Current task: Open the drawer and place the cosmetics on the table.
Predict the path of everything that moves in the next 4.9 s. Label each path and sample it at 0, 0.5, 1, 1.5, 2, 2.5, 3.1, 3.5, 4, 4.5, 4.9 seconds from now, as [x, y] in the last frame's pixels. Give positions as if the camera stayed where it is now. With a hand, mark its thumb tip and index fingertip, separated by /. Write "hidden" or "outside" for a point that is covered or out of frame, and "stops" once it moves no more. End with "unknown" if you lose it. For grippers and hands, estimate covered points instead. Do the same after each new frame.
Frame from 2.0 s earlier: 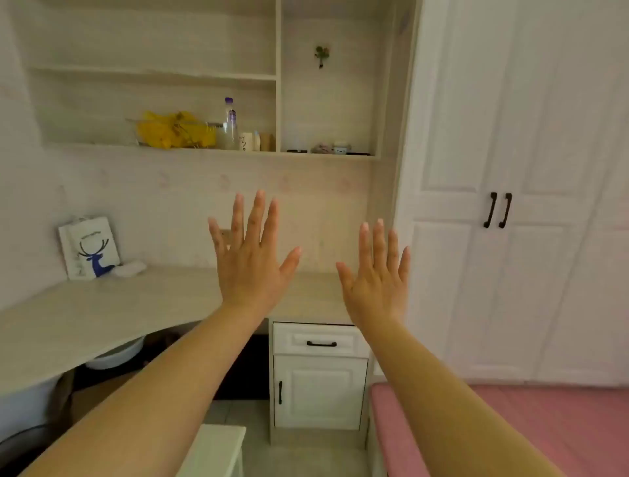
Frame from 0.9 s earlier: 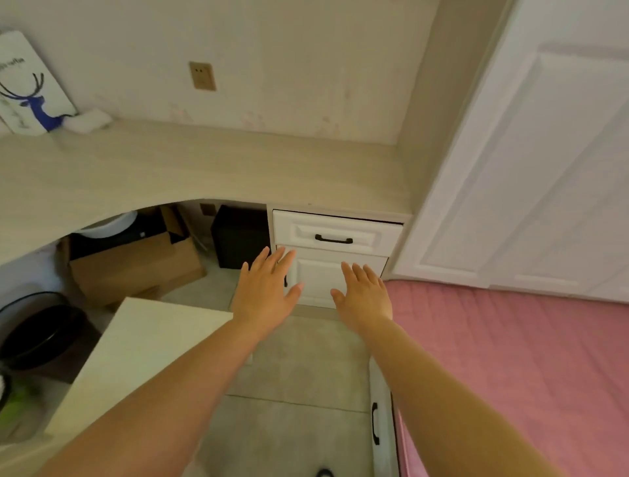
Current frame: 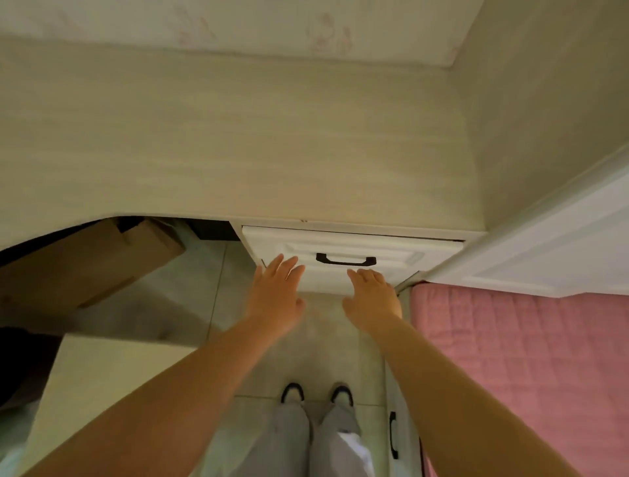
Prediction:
white drawer with black handle: [347, 254] [347, 254] [347, 255] [349, 258] [349, 271] [347, 292] [348, 313] [348, 323] [354, 319] stops
small white round jar with floral lid: hidden hidden hidden hidden [273, 353] [273, 353] [273, 353] [273, 353] [273, 353] [280, 328] [285, 312]
round peach compact with blue pattern: hidden hidden hidden [319, 359] [319, 359] [319, 359] [319, 359] [319, 359] [319, 359] [304, 343] [303, 342]
left hand: [301, 292]/[303, 258] [308, 272]/[309, 240] [311, 266]/[312, 230] [321, 259]/[315, 238] [316, 279]/[311, 266] [307, 312]/[308, 315] [310, 365]/[303, 353] [301, 371]/[298, 377] [301, 367]/[292, 380] [279, 343]/[287, 330] [274, 348]/[286, 323]
right hand: [347, 294]/[350, 264] [341, 281]/[342, 253] [340, 287]/[342, 264] [345, 285]/[340, 275] [361, 284]/[369, 267] [361, 318]/[368, 318] [369, 357]/[370, 359] [370, 375]/[374, 380] [363, 377]/[368, 383] [317, 354]/[306, 327] [309, 359]/[302, 327]

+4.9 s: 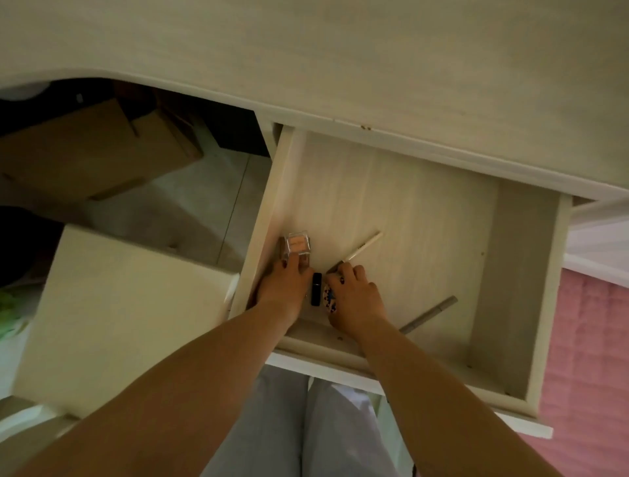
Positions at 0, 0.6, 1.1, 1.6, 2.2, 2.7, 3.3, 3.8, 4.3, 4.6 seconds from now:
small white round jar with floral lid: [324, 262] [334, 231] outside outside outside stops
round peach compact with blue pattern: [332, 295] [374, 238] outside outside stops
square brown eyeshadow compacts: [296, 247] [296, 247] [296, 247] [296, 247] [296, 247] [304, 255] [313, 264] [339, 268] [339, 268] [355, 284]
bunch of lipsticks and makeup pencils: [346, 264] [346, 264] [346, 264] [346, 264] [346, 264] [346, 264] [360, 290] [374, 285] [374, 280] [429, 307]
left hand: [291, 288]/[308, 263] [332, 254]/[335, 205] [268, 11]/outside outside [262, 53]/[270, 1] [302, 272]/[318, 242] [313, 275]/[308, 239] [349, 284]/[327, 252] [347, 279]/[330, 254] [360, 301]/[356, 268]
right hand: [330, 308]/[327, 271] [350, 259]/[356, 198] [293, 17]/outside outside [311, 54]/[319, 21] [373, 296]/[377, 273] [351, 286]/[362, 288] [376, 282]/[383, 280] [366, 279]/[371, 291] [432, 306]/[429, 306]

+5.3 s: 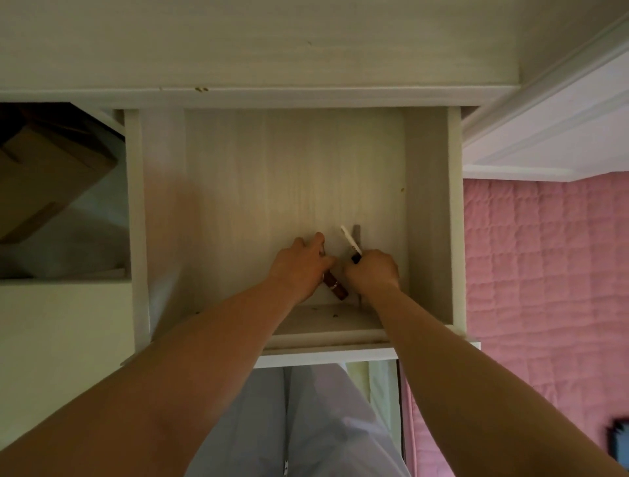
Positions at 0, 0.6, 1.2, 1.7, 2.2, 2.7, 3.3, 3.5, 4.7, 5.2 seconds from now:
white drawer with black handle: [297, 236] [297, 236] [297, 236] [297, 236] [297, 236] [297, 236] [297, 236] [297, 236] [313, 230] [311, 214]
square brown eyeshadow compacts: [320, 256] [296, 250] [175, 100] [39, 12] outside outside outside stops
bunch of lipsticks and makeup pencils: [354, 258] [328, 243] [240, 54] outside outside outside outside stops
left hand: [322, 270]/[329, 258] [304, 263]/[295, 238] [223, 110]/[160, 73] [70, 24]/outside outside outside [70, 43]/outside [111, 103]/[72, 32] [244, 353]/[246, 332] [232, 328]/[232, 314]
right hand: [351, 260]/[355, 267] [319, 263]/[330, 257] [211, 67]/[238, 100] outside outside outside [103, 4]/outside [150, 84]/[155, 4] [324, 384]/[313, 343] [319, 312]/[306, 279]

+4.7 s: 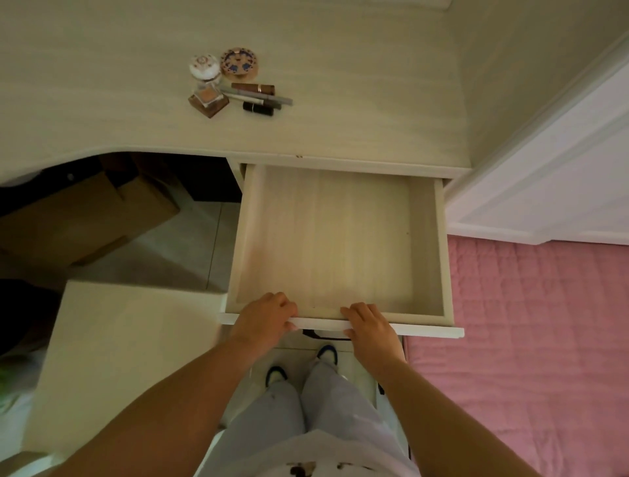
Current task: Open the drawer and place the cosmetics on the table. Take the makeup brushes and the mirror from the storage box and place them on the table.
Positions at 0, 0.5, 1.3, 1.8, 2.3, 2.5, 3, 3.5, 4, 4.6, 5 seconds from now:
white drawer with black handle: [342, 258] [341, 247] [341, 221] [336, 210] [336, 202] [336, 201] [335, 195] [343, 194] stops
left hand: [298, 316]/[298, 307] [289, 303]/[292, 291] [302, 218]/[300, 204] [307, 195]/[307, 141] [306, 183]/[309, 138] [305, 179]/[308, 143] [301, 185]/[303, 149] [319, 151]/[319, 121] [374, 191]/[378, 145] [431, 357]/[465, 315] outside
right hand: [350, 354]/[343, 322] [350, 296]/[343, 274] [349, 211]/[348, 187] [345, 195]/[353, 142] [345, 193]/[351, 145] [345, 193]/[355, 147] [344, 191]/[355, 148] [353, 163]/[364, 132] [405, 194]/[426, 162] [455, 380]/[498, 369] outside

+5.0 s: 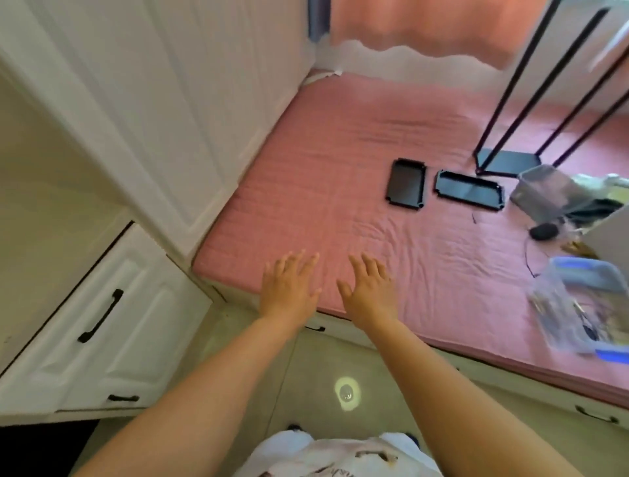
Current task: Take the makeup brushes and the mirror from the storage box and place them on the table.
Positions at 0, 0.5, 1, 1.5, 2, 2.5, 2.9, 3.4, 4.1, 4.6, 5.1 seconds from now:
bunch of makeup brushes: [544, 310] [544, 310] [544, 310] [544, 310] [538, 303] [532, 310] [528, 305] [544, 319] [560, 301] [554, 264] [433, 295]
round white compact mirror with ring: [590, 331] [590, 331] [590, 331] [590, 331] [590, 331] [580, 334] [573, 336] [577, 338] [624, 317] outside [521, 303]
left hand: [318, 283]/[311, 246] [551, 305]/[546, 265] outside [625, 300]/[620, 296] [580, 311]/[567, 308] [558, 310]/[538, 305] [551, 305]/[539, 305] [562, 320]/[552, 310] [602, 300]/[584, 302] [615, 262]/[594, 266] [494, 298]/[474, 307]
right hand: [336, 276]/[349, 251] [566, 305]/[580, 283] outside outside [605, 335]/[590, 322] [582, 333]/[579, 337] [574, 342]/[571, 325] [577, 345]/[571, 325] [618, 310]/[615, 299] outside [506, 281]/[510, 289]

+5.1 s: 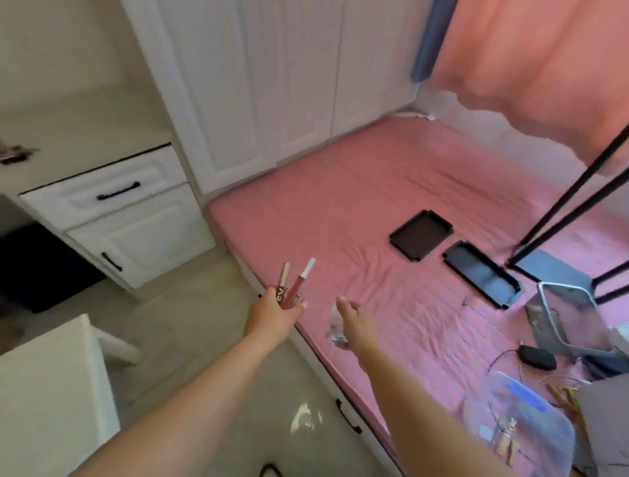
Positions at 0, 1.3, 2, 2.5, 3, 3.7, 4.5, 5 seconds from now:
bunch of makeup brushes: [292, 287] [3, 153] outside outside outside outside outside outside
round white compact mirror with ring: [338, 326] [68, 161] [19, 122] [20, 135] [24, 142] [14, 139] stops
left hand: [307, 299]/[293, 300] [24, 154]/[13, 163] outside outside outside outside outside outside
right hand: [336, 300]/[337, 309] [49, 143]/[55, 147] [2, 115]/[10, 118] [7, 125]/[25, 131] [12, 132]/[26, 133] outside/[6, 129] outside [11, 126]/[13, 112]

